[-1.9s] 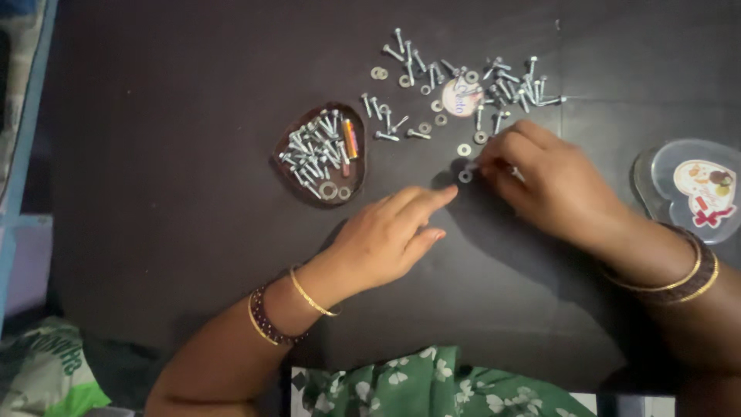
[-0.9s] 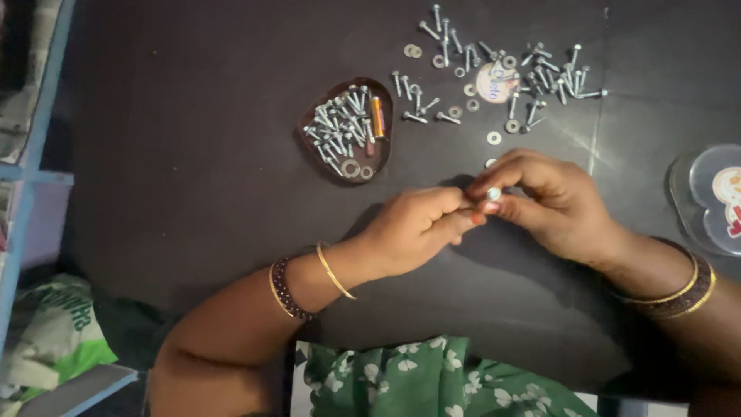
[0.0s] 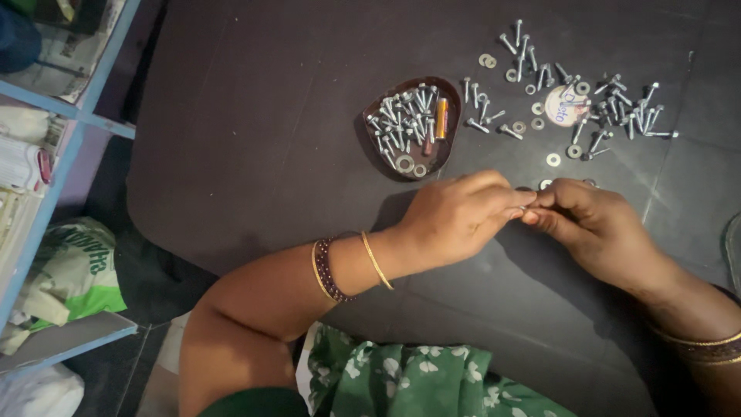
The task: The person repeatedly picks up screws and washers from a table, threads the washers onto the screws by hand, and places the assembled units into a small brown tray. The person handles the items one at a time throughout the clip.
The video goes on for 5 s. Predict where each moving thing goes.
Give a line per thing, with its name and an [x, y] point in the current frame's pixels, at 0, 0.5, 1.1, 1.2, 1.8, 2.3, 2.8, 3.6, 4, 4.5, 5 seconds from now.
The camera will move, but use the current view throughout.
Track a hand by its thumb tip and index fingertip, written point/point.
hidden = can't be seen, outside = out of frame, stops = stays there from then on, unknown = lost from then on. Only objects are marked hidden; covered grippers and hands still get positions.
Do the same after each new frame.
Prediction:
silver screw: [597, 153] [597, 153] [597, 153] [597, 153] [597, 153] [597, 153] [568, 175] [522, 209] [510, 198] [513, 205] [513, 208]
left hand: [516, 213]/[531, 195] [427, 96]/[426, 85] [416, 96]/[415, 92] [419, 97]/[419, 93] [399, 93]/[419, 83] [499, 211]/[533, 187] [515, 247]/[546, 214] [516, 223]/[525, 201] [502, 207]/[500, 193] [504, 209]/[503, 206] [505, 211]/[503, 208]
right hand: [533, 218]/[531, 214] [525, 218]/[516, 208] [517, 223]/[510, 209] [517, 224]/[508, 209] [524, 222]/[516, 208] [695, 118]/[692, 110] [606, 158]/[595, 140] [527, 219]/[531, 193] [661, 111]/[668, 91] [618, 123]/[625, 119] [618, 141]/[601, 137]

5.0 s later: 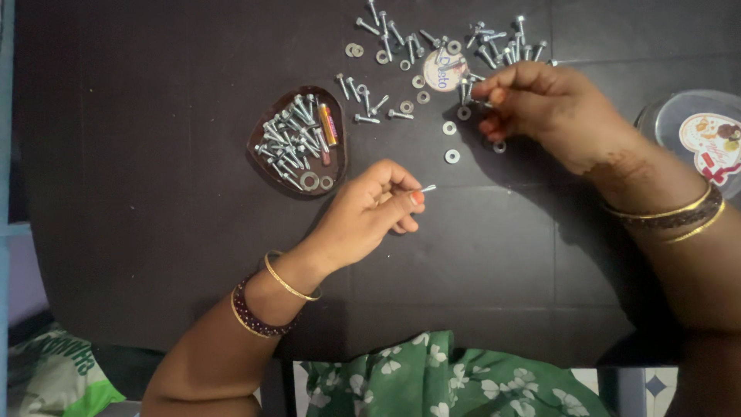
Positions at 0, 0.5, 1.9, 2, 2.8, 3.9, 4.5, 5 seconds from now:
silver screw: [424, 190] [412, 210] [431, 186] stops
dark washer: hidden hidden hidden hidden hidden [373, 214] [436, 164] [445, 153]
left hand: [414, 197]/[415, 192] [402, 197]/[409, 189] [425, 213]/[417, 201] [410, 199]/[404, 192] [275, 173]/[296, 163] [362, 217]/[365, 209] [419, 164]/[428, 163] [430, 204]/[416, 172]
right hand: [500, 94]/[485, 95] [482, 134]/[456, 110] [505, 125]/[480, 97] [502, 123]/[477, 98] [448, 212]/[407, 200] [450, 173]/[421, 159] [449, 175]/[435, 152] [460, 142]/[443, 148]

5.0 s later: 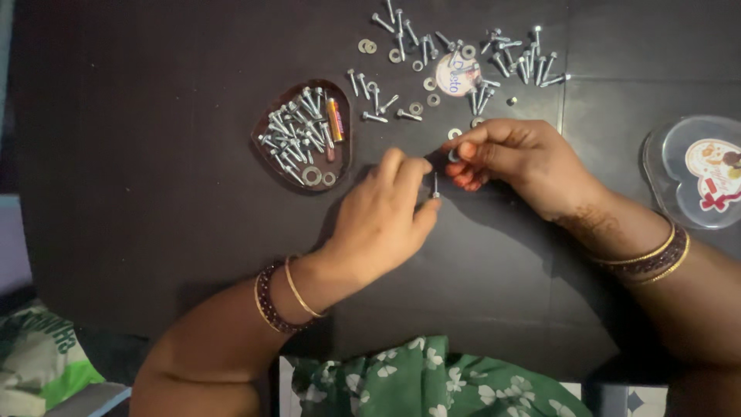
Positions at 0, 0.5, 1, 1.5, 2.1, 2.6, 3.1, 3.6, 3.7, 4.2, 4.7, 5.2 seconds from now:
silver screw: [435, 185] [432, 167] [418, 171] [439, 158] [447, 165] [443, 167] [441, 173] [444, 175] [444, 174] [447, 172] [450, 175] [453, 168]
dark washer: [454, 155] hidden hidden hidden hidden hidden [447, 172] [447, 175] [448, 174] [447, 171] [451, 175] [457, 168]
left hand: [437, 205]/[425, 172] [427, 182]/[419, 178] [412, 186]/[402, 181] [430, 170]/[429, 164] [444, 184]/[435, 174] [438, 180]/[433, 171] [436, 181]/[430, 166] [437, 181]/[422, 168] [439, 182]/[423, 168] [434, 180]/[421, 171] [435, 183]/[422, 173] [428, 166]/[438, 171]
right hand: [470, 145]/[453, 150] [481, 134]/[458, 136] [485, 144]/[472, 111] [497, 134]/[492, 110] [477, 146]/[464, 147] [474, 160]/[461, 152] [462, 182]/[453, 162] [466, 188]/[456, 161] [462, 185]/[455, 161] [467, 187]/[455, 150] [463, 187]/[452, 150] [464, 184]/[461, 155]

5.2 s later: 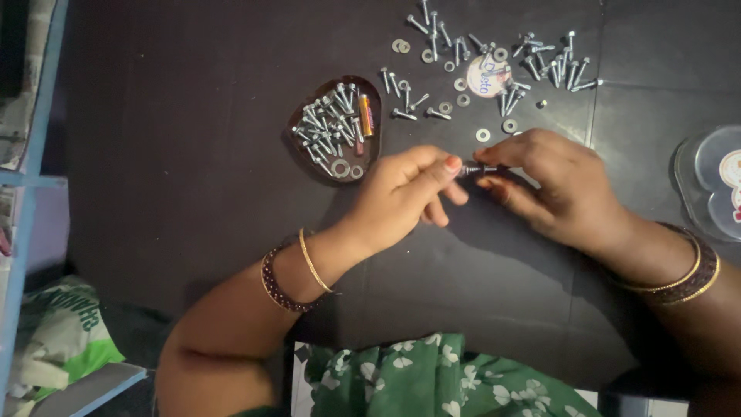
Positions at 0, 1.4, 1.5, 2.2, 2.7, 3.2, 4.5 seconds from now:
left hand: [452, 167]/[461, 173] [457, 167]/[454, 170] [460, 166]/[456, 162] [465, 181]/[458, 154] [464, 169]/[456, 162] [452, 165]/[453, 182] [464, 179]/[464, 162]

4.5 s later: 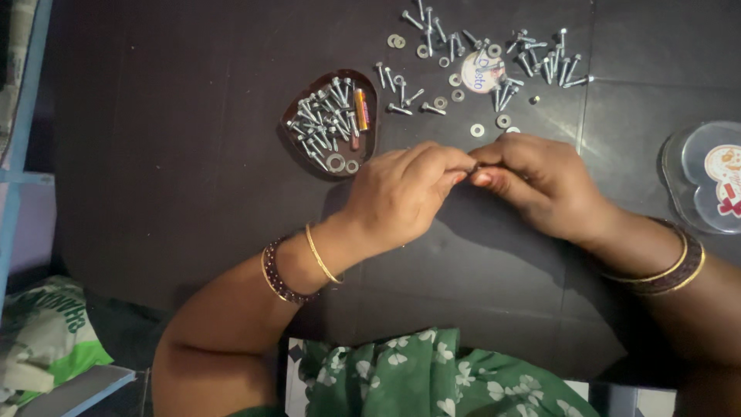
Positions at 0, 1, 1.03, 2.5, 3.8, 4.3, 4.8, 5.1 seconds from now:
silver screw: [475, 169] [462, 162] [452, 154] hidden hidden hidden hidden hidden
silver screw: hidden hidden hidden hidden [464, 166] [452, 175] [460, 186] [469, 174]
small silver nut: [534, 100] [534, 100] [534, 100] [534, 100] [534, 100] [534, 100] [502, 144] [481, 172]
left hand: [461, 176]/[461, 160] [450, 161]/[441, 163] [437, 151]/[429, 151] [326, 101]/[321, 100] [452, 178]/[461, 170] [445, 183]/[455, 161] [461, 194]/[460, 185] [455, 182]/[459, 169]
right hand: [477, 182]/[474, 163] [469, 185]/[470, 150] [468, 184]/[469, 150] [511, 157]/[500, 138] [476, 201]/[478, 178] [575, 123]/[565, 105] [541, 128]/[547, 118] [497, 186]/[491, 172]

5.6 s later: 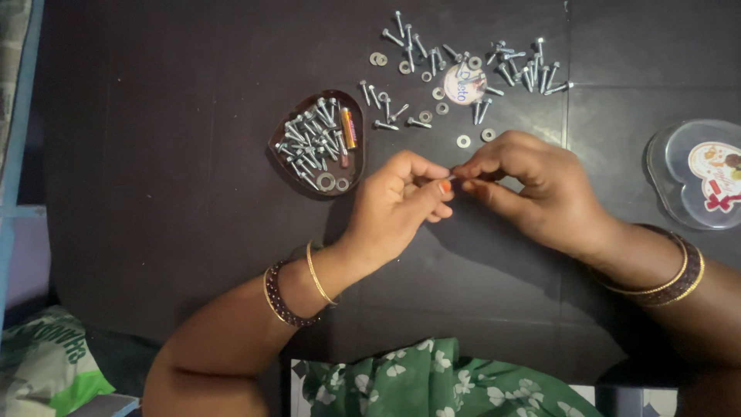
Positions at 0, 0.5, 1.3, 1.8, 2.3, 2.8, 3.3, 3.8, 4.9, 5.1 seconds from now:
silver screw: [450, 177] [456, 178] [455, 181] [454, 189] [452, 189] [451, 188] hidden hidden [428, 175] [428, 175]
left hand: [440, 188]/[442, 178] [442, 188]/[442, 180] [443, 190]/[440, 182] [445, 195]/[438, 178] [438, 198]/[442, 187] [439, 195]/[432, 183] [436, 189]/[432, 179] [442, 184]/[443, 169] [343, 158]/[340, 158] [340, 149]/[343, 152]
right hand: [475, 187]/[472, 173] [471, 184]/[464, 170] [472, 184]/[470, 173] [472, 197]/[473, 184] [474, 200]/[477, 191] [473, 195]/[483, 177] [477, 167]/[469, 156] [495, 167]/[458, 132] [487, 197]/[450, 155] [488, 192]/[453, 156]

